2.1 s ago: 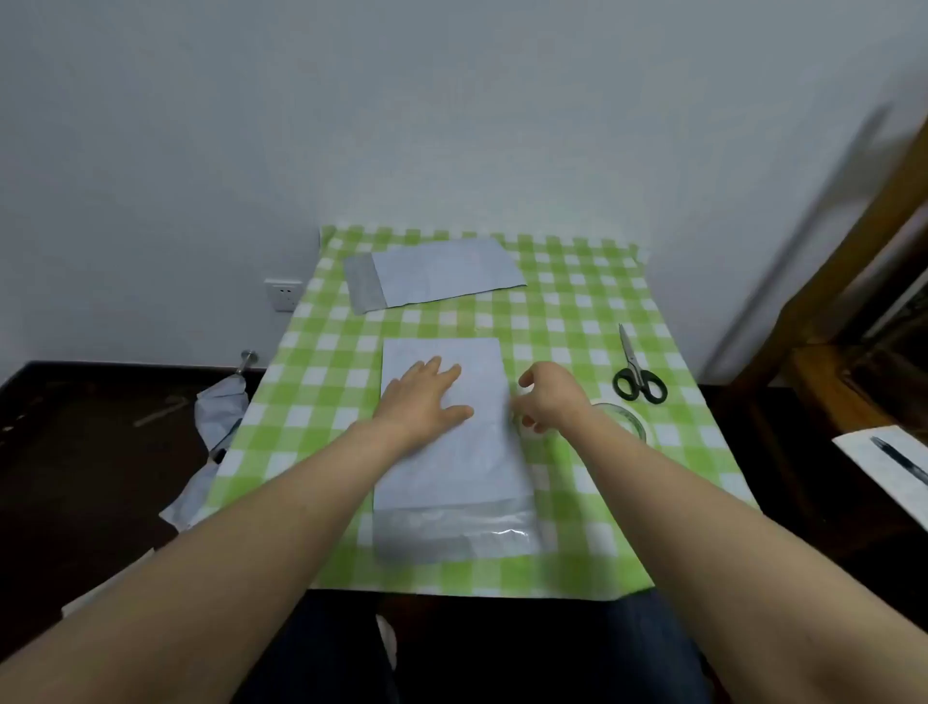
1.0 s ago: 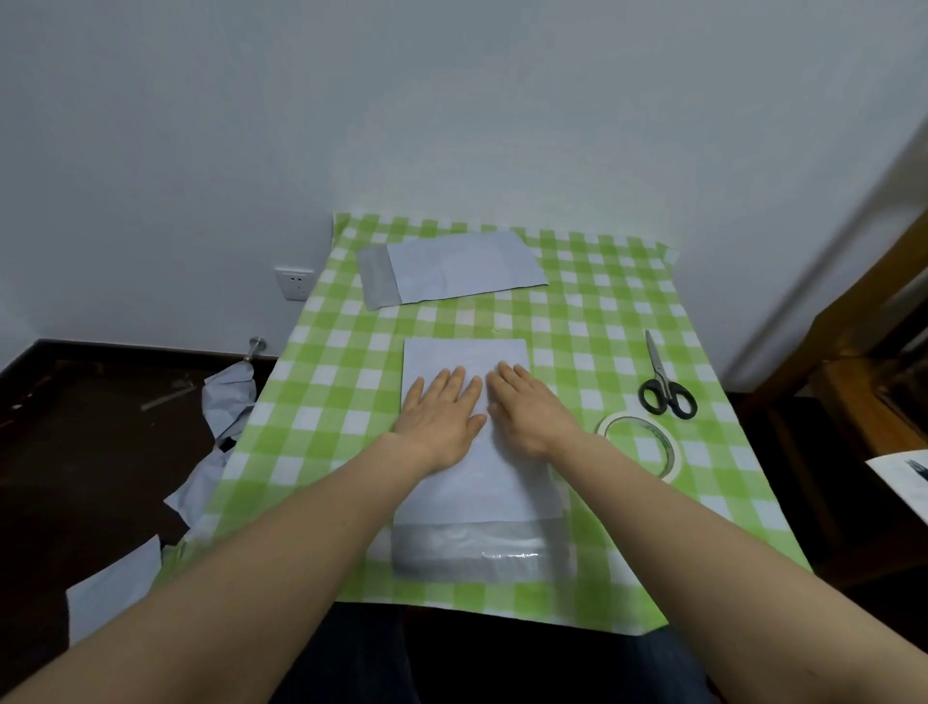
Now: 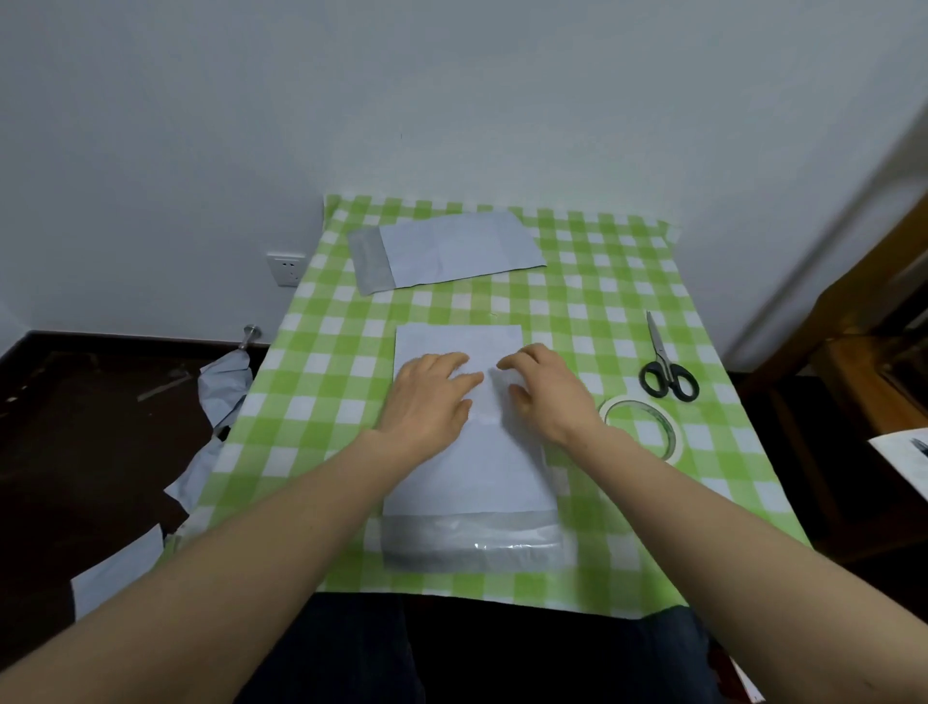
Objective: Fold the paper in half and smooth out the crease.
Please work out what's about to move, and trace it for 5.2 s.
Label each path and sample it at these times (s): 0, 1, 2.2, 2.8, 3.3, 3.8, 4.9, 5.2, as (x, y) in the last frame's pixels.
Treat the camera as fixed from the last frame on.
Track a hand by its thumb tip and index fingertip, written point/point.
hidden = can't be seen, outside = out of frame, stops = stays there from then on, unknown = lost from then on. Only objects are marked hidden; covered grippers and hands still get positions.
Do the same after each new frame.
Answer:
white mailer envelope with gray flap: (468, 441) (468, 443) (466, 431) (465, 394) (464, 401) (466, 402) (471, 410) (473, 409)
left hand: (470, 396)/(482, 368) (386, 478)/(431, 449) (397, 446)/(406, 439) (391, 400)/(386, 408) (399, 421)/(387, 391) (402, 414)/(385, 391) (403, 350)/(406, 355) (404, 347)/(407, 352)
right hand: (515, 384)/(501, 360) (552, 489)/(524, 476) (585, 477)/(533, 444) (536, 397)/(546, 412) (528, 399)/(545, 378) (532, 405)/(529, 399) (521, 359)/(522, 364) (530, 354)/(526, 359)

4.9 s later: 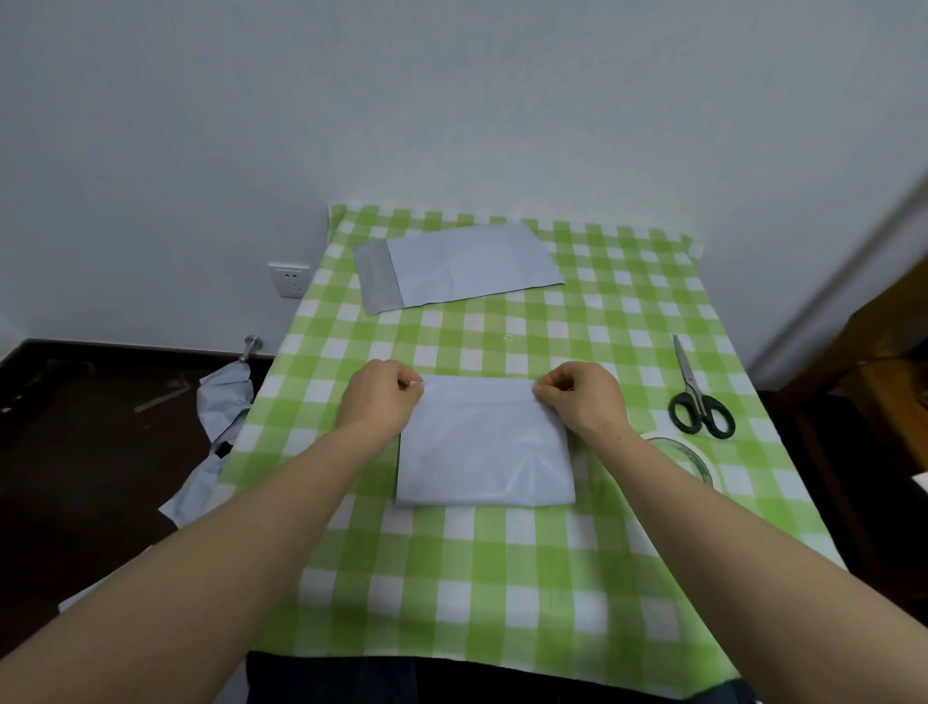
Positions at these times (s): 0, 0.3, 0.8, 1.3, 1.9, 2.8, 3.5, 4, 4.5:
left hand: (412, 377)/(415, 382) (413, 374)/(416, 378) (406, 379)/(420, 386) (415, 372)/(424, 348) (489, 406)/(486, 376) (481, 410)/(481, 374) (485, 415)/(479, 370) stops
right hand: (540, 387)/(540, 393) (549, 382)/(545, 387) (551, 379)/(546, 381) (552, 381)/(546, 385) (552, 380)/(547, 383) (494, 409)/(504, 377) (501, 430)/(504, 381) stops

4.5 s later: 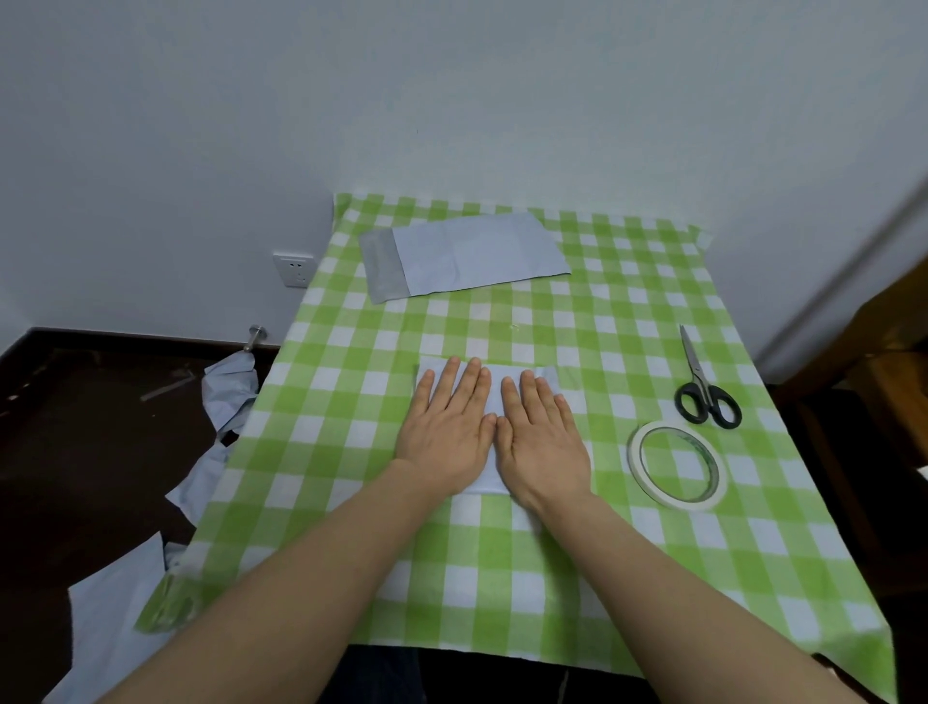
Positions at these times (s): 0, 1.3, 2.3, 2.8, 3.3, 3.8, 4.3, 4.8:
left hand: (497, 407)/(484, 360) (492, 419)/(490, 384) (481, 421)/(472, 373) (480, 420)/(473, 372) (480, 421)/(474, 373) (483, 421)/(473, 371) (480, 423)/(471, 375) (480, 421)/(474, 379)

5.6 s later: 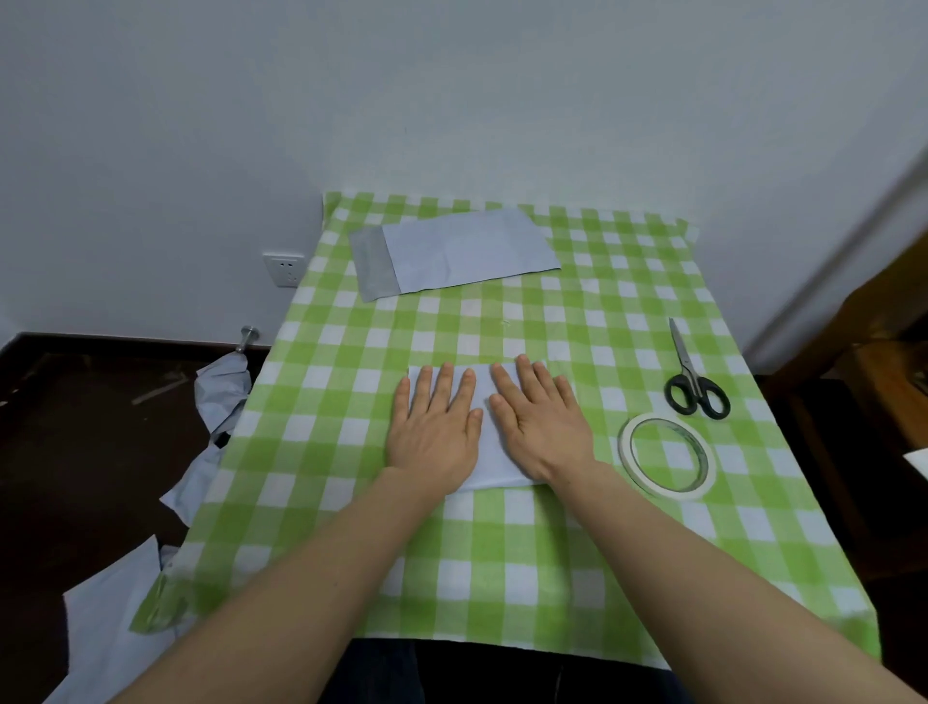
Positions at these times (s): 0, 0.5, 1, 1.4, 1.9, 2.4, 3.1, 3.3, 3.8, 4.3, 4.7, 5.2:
left hand: (475, 402)/(466, 359) (476, 404)/(466, 360) (477, 404)/(467, 360) (476, 403)/(467, 359) (477, 404)/(467, 360) (477, 404)/(467, 361) (478, 398)/(470, 361) (497, 400)/(486, 357) (484, 420)/(472, 374) (487, 416)/(475, 373) (480, 398)/(470, 370) (474, 406)/(458, 363)
right hand: (496, 395)/(498, 360) (496, 399)/(495, 362) (497, 398)/(497, 361) (497, 398)/(497, 361) (497, 400)/(498, 362) (496, 399)/(497, 363) (502, 423)/(502, 381) (502, 422)/(499, 381) (508, 429)/(500, 381) (504, 402)/(499, 378) (497, 404)/(495, 367) (496, 404)/(494, 369)

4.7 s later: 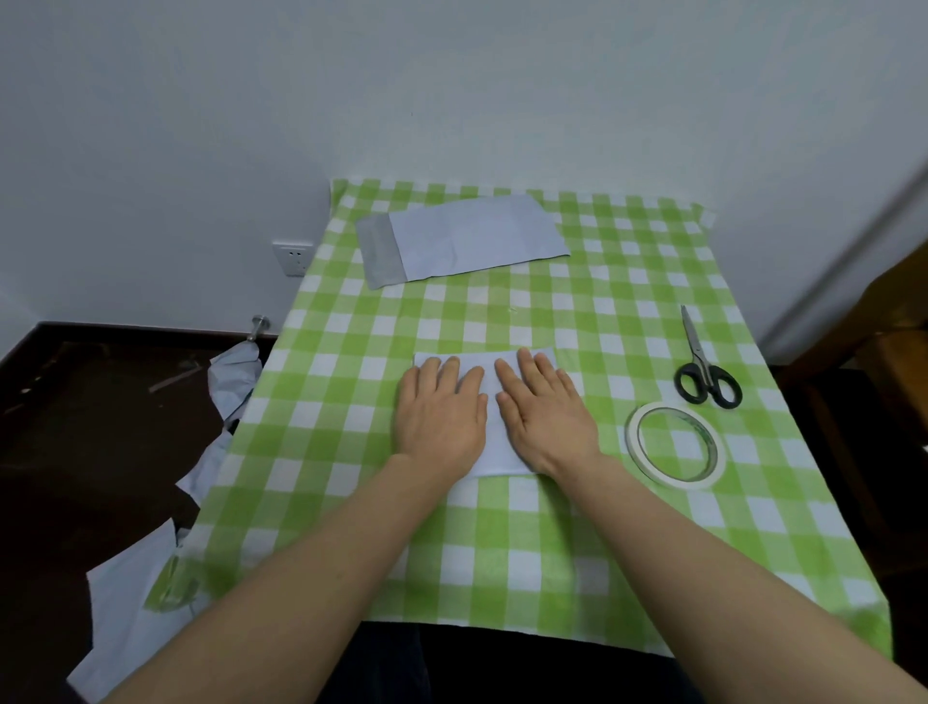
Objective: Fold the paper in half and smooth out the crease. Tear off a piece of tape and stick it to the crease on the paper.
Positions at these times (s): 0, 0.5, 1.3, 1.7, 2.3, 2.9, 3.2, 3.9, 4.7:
white mailer envelope with gray flap: (490, 414) (491, 414) (497, 415) (494, 440) (492, 461) stops
left hand: (486, 386)/(477, 358) (480, 393)/(464, 351) (466, 377)/(461, 325) (451, 387)/(456, 335) (508, 419)/(515, 392) (513, 432)/(517, 414) (512, 433)/(507, 397) (514, 433)/(515, 397) (406, 456)/(433, 431)
right hand: (503, 392)/(502, 355) (502, 391)/(501, 357) (557, 352)/(540, 336) (552, 373)/(533, 359) (600, 385)/(579, 374) (581, 397)/(567, 396) (578, 393)/(565, 391) (582, 449)/(572, 444) (571, 455)/(562, 442)

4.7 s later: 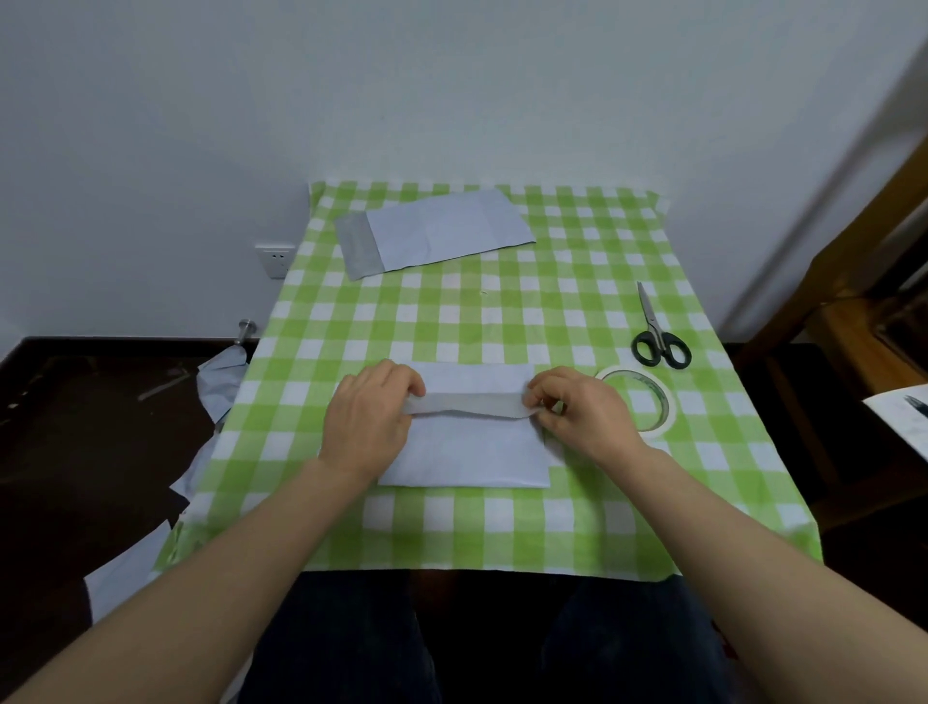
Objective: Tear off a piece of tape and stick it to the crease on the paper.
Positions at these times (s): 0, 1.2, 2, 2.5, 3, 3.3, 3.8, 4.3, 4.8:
left hand: (388, 424)/(411, 398) (449, 411)/(465, 385) (429, 439)/(432, 420) (426, 444)/(433, 419) (427, 442)/(434, 411) (437, 430)/(449, 401) (459, 437)/(450, 401) (438, 432)/(448, 430) (447, 414)/(464, 398)
right hand: (537, 414)/(529, 404) (537, 406)/(519, 393) (515, 381)/(517, 345) (519, 378)/(519, 346) (519, 367)/(519, 370) (531, 402)/(523, 397) (543, 382)/(537, 355) (543, 407)/(523, 403) (625, 434)/(614, 389)

